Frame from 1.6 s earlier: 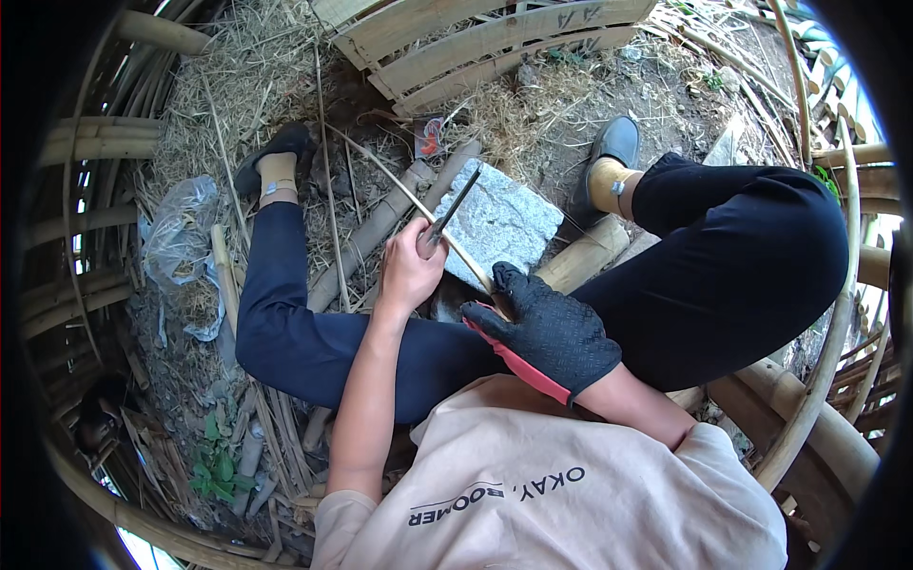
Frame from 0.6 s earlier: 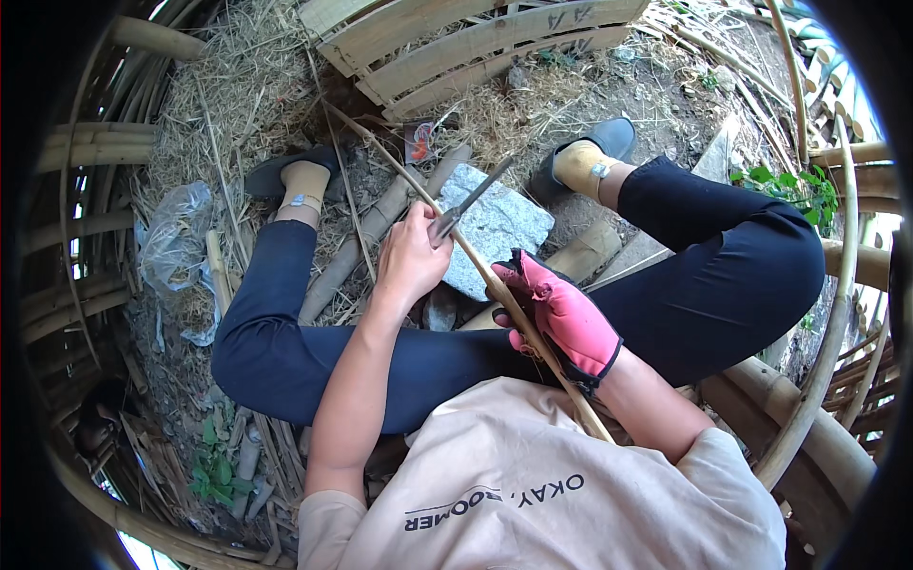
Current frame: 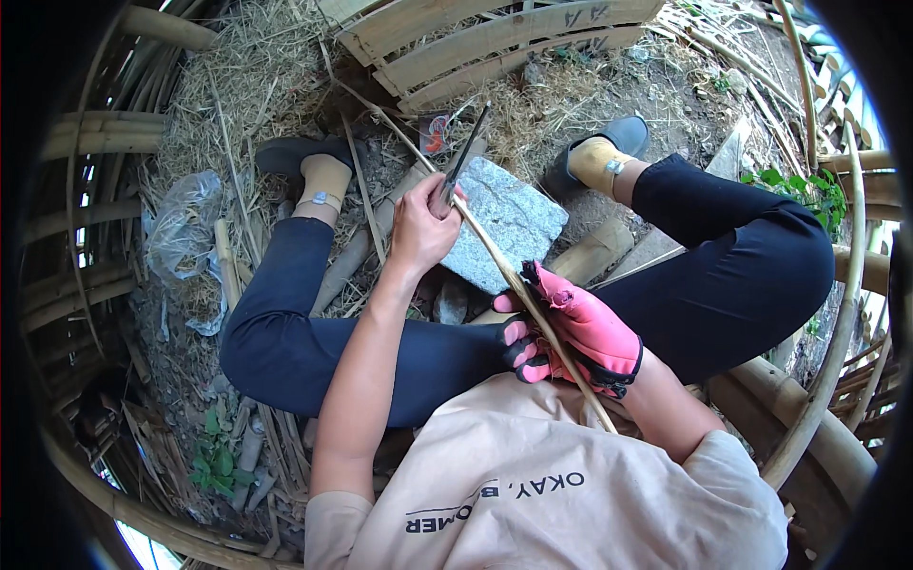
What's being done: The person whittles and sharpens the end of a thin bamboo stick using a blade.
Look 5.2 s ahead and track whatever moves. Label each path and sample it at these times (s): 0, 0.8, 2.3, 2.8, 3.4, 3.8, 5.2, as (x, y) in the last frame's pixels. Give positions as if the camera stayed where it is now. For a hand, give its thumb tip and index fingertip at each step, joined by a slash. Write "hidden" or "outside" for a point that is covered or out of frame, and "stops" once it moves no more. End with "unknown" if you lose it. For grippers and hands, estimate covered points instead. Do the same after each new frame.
dark metal knife: (462, 160) (451, 228) (408, 206) (427, 221) (412, 215) (411, 218) (427, 225)
thin bamboo stick: (485, 239) (492, 241) (456, 234) (458, 234) (450, 236) (461, 246) (457, 242)
left hand: (453, 201)/(456, 196) (427, 251)/(398, 254) (390, 234)/(381, 242) (409, 247)/(389, 256) (394, 246)/(384, 250) (395, 244)/(380, 250) (410, 245)/(397, 255)
right hand: (543, 264)/(501, 305) (515, 267)/(498, 284) (510, 317)/(512, 280) (522, 322)/(514, 277) (507, 319)/(505, 284) (465, 301)/(493, 283) (508, 323)/(506, 280)

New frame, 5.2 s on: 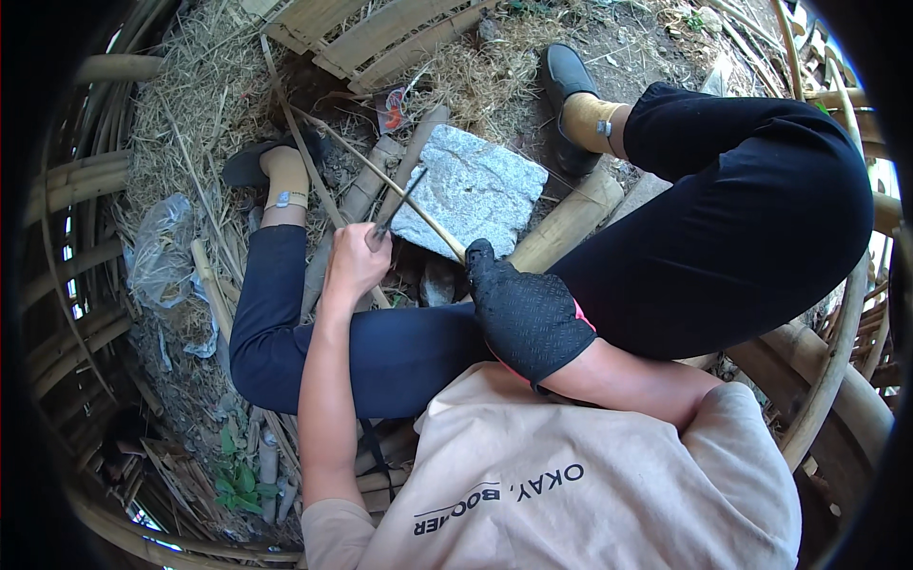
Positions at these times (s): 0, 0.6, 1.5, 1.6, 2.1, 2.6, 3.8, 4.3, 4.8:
dark metal knife: (398, 205) (381, 191) (390, 190) (360, 181) (428, 232) (420, 226) (428, 220) (408, 206) (384, 192)
left hand: (382, 230)/(371, 242) (368, 222)/(364, 231) (372, 219)/(366, 226) (358, 216)/(352, 224) (406, 253)/(390, 264) (404, 248)/(384, 260) (401, 252)/(393, 261) (385, 239)/(378, 250) (368, 230)/(362, 238)

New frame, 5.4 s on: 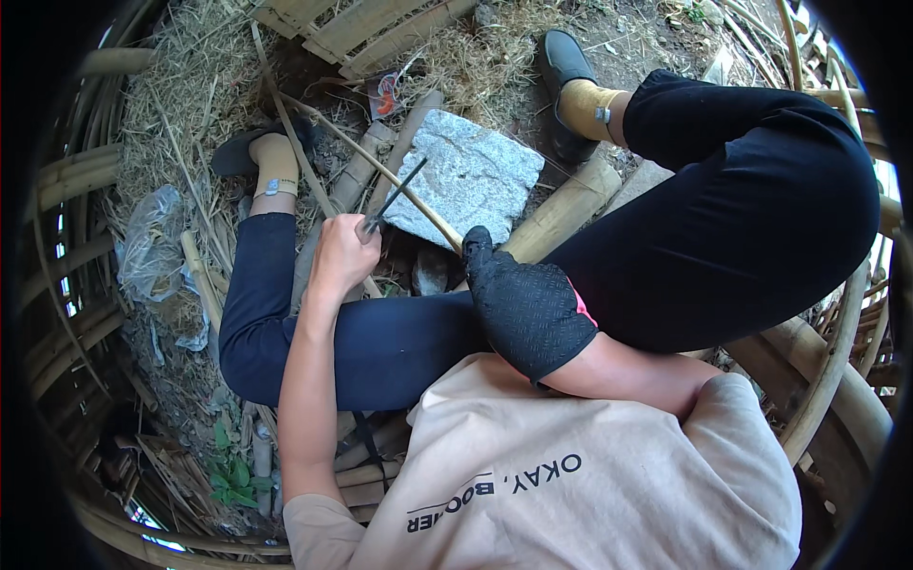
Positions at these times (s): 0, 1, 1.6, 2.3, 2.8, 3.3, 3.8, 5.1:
dark metal knife: (394, 197) (401, 191) (398, 194) (425, 208) (423, 210) (407, 201) (395, 187) (407, 201)
left hand: (375, 229)/(366, 239) (373, 229)/(367, 239) (378, 227)/(369, 236) (401, 233)/(390, 243) (395, 234)/(382, 243) (388, 225)/(377, 236) (378, 219)/(370, 228) (387, 229)/(377, 240)

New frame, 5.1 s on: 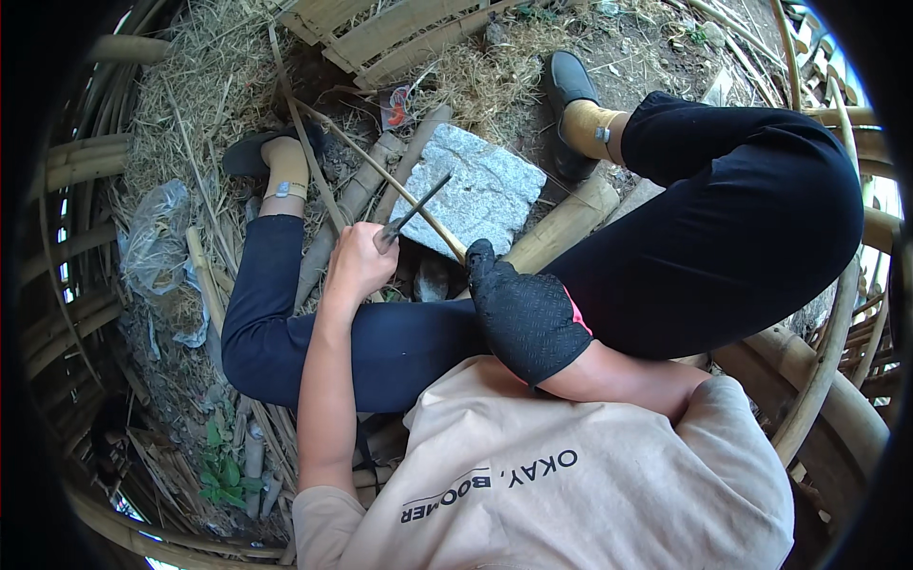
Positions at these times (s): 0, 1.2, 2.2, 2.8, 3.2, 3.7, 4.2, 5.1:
dark metal knife: (412, 211) (380, 180) (377, 178) (429, 231) (431, 226) (408, 201) (408, 214) (388, 216)
left hand: (392, 237)/(381, 248) (369, 216)/(364, 225) (369, 212)/(364, 221) (405, 246)/(384, 259) (403, 247)/(388, 259) (377, 227)/(367, 234) (383, 239)/(375, 244) (382, 236)/(363, 250)
right hand: (500, 297)/(489, 251) (500, 297)/(489, 253) (497, 298)/(491, 257) (457, 302)/(477, 255) (500, 308)/(488, 252) (505, 301)/(491, 245) (500, 303)/(487, 249) (460, 305)/(467, 255)

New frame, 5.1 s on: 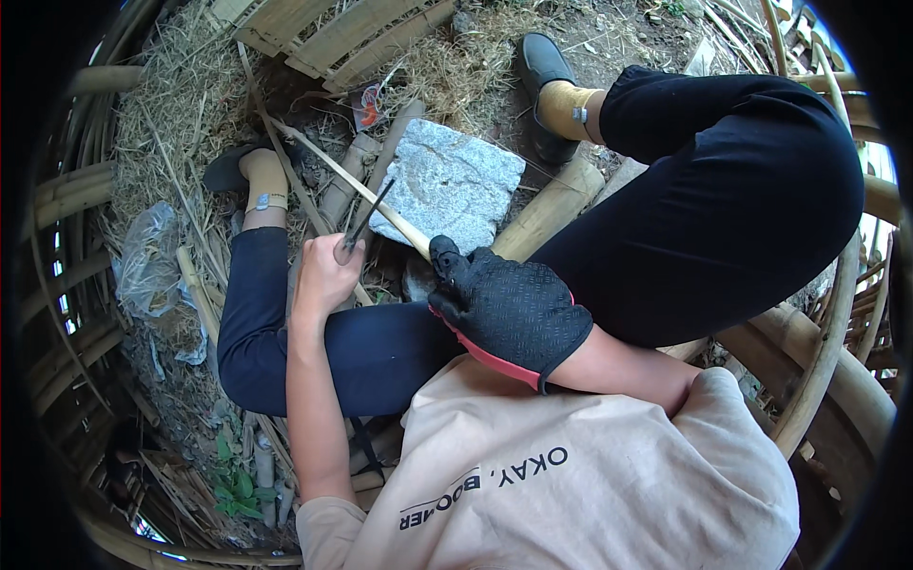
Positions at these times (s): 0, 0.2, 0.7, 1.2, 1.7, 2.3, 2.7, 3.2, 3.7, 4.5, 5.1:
dark metal knife: (367, 218) (393, 230) (399, 230) (392, 233) (359, 212) (346, 193) (362, 190) (399, 237) (401, 243) (404, 231) (379, 207)
left hand: (362, 239)/(345, 255) (378, 252)/(361, 263) (381, 253)/(363, 262) (380, 253)/(363, 263) (351, 240)/(342, 250) (345, 224)/(340, 235) (360, 217)/(350, 231) (378, 256)/(368, 263) (376, 261)/(366, 271) (375, 251)/(367, 260) (360, 236)/(354, 244)
right hand: (442, 304)/(446, 252) (443, 299)/(453, 256) (434, 300)/(457, 278) (432, 300)/(453, 277) (453, 296)/(454, 269) (457, 297)/(457, 267) (461, 297)/(459, 266) (471, 293)/(464, 259) (462, 295)/(464, 265) (479, 297)/(469, 252) (467, 294)/(465, 260)

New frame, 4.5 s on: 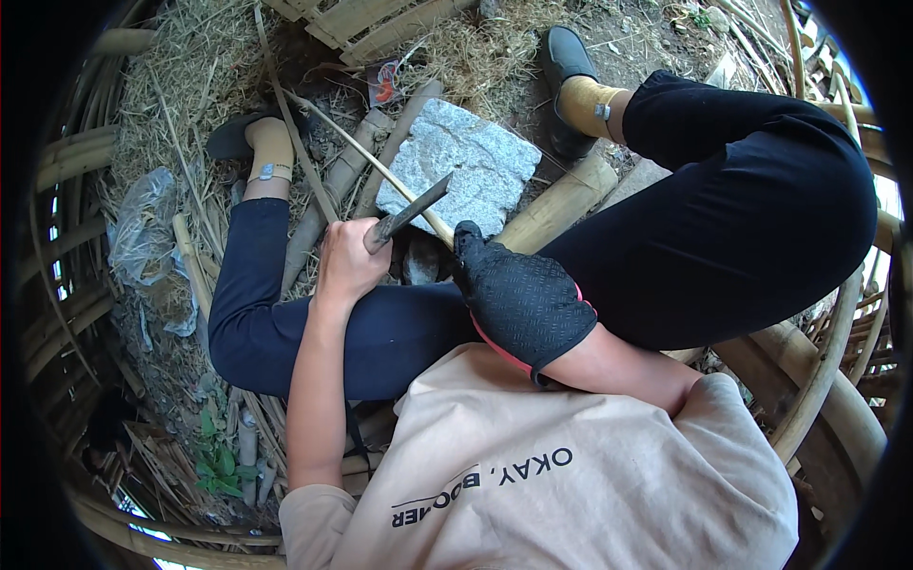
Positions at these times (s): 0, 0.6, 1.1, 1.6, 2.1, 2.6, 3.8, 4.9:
dark metal knife: (411, 211) (388, 184) (369, 170) (349, 161) (351, 166) (362, 160) (412, 209) (360, 176)
left hand: (379, 229)/(370, 239) (365, 213)/(358, 221) (355, 200)/(349, 211) (341, 196)/(339, 203) (349, 195)/(342, 206) (349, 196)/(344, 203) (391, 228)/(380, 234) (351, 206)/(344, 217)

